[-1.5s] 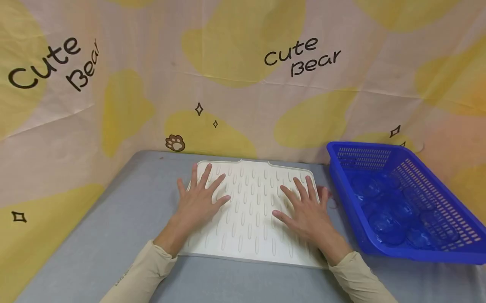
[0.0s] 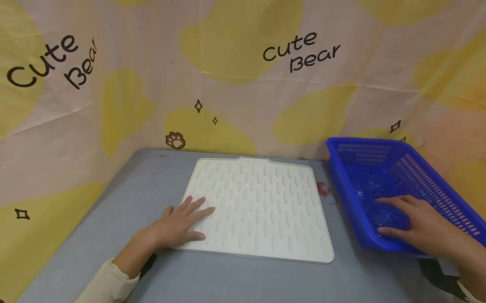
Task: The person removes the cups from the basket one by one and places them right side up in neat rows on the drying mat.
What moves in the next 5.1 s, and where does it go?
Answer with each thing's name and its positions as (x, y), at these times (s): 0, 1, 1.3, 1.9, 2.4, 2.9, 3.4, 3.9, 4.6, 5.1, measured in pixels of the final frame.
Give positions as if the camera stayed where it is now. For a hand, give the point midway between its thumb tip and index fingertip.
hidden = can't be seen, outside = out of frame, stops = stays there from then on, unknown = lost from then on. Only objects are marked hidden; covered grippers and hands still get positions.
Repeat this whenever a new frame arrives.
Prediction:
clear blue-tinted cup: (390, 216) (389, 217) (391, 215) (394, 207) (390, 198) (350, 188) (315, 191) (283, 188) (254, 186) (250, 179)
right hand: (374, 217) (382, 218) (383, 214) (382, 202) (380, 187) (344, 182) (306, 186) (276, 183) (248, 180) (245, 173)

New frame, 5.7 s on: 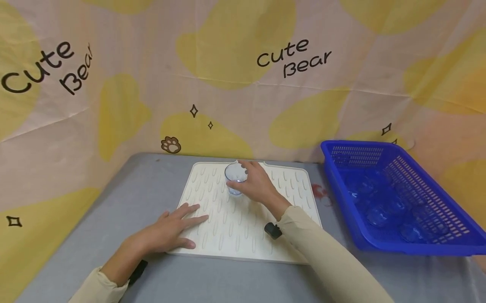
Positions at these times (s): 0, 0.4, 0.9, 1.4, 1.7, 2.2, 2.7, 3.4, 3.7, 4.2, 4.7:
clear blue-tinted cup: (236, 178) (230, 176) stops
right hand: (230, 172) (223, 170) (221, 170) (225, 171) (236, 172) (248, 182) (273, 197) (319, 199) (349, 191) (378, 196) (379, 198)

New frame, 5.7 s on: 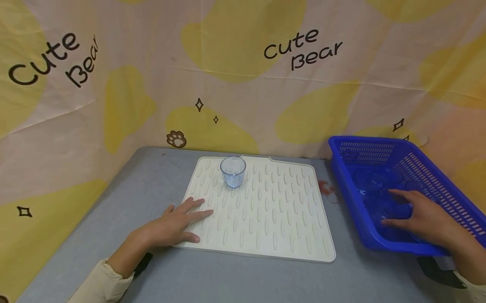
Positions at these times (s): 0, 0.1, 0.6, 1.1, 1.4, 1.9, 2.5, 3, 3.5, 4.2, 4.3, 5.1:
clear blue-tinted cup: (393, 210) (393, 210) (394, 207) (394, 204) (395, 203) (394, 200) (392, 195) (363, 192) (334, 190) (297, 187) (294, 184) (269, 180)
right hand: (383, 208) (383, 207) (386, 201) (384, 197) (385, 195) (384, 194) (381, 187) (356, 185) (326, 185) (288, 181) (285, 180) (261, 175)

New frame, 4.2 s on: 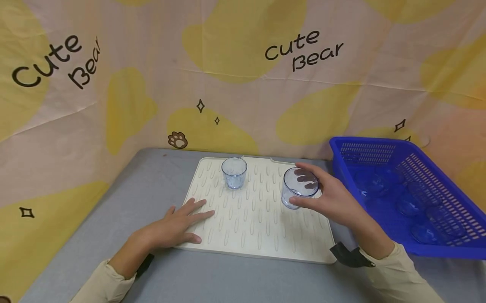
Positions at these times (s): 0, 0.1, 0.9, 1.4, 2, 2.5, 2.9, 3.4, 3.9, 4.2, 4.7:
clear blue-tinted cup: (298, 188) (295, 185) (270, 181) (264, 176) stops
right hand: (289, 182) (286, 180) (262, 176) (258, 170) (257, 171) (259, 169) (267, 170) (272, 182) (299, 192) (324, 191) (381, 190)

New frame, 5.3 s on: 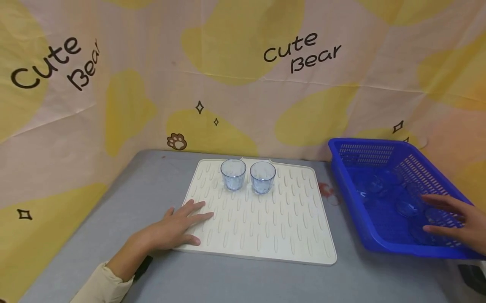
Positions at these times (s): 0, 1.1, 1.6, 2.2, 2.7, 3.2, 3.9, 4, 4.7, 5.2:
clear blue-tinted cup: (433, 227) (416, 219) (405, 221) (403, 217) (403, 213) (403, 209) (397, 205) (396, 203) (364, 196) (339, 194)
right hand: (418, 208) (400, 210) (397, 215) (395, 212) (393, 207) (393, 202) (388, 197) (388, 195) (359, 189) (333, 187)

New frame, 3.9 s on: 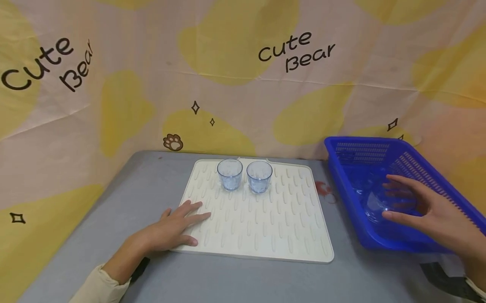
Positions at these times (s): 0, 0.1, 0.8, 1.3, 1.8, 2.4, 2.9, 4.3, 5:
clear blue-tinted cup: (392, 201) (392, 200) (359, 193) (335, 192) (317, 187) (300, 184) (294, 181) (288, 178) (288, 178)
right hand: (384, 194) (383, 192) (355, 186) (329, 185) (310, 182) (293, 178) (288, 175) (285, 172) (288, 175)

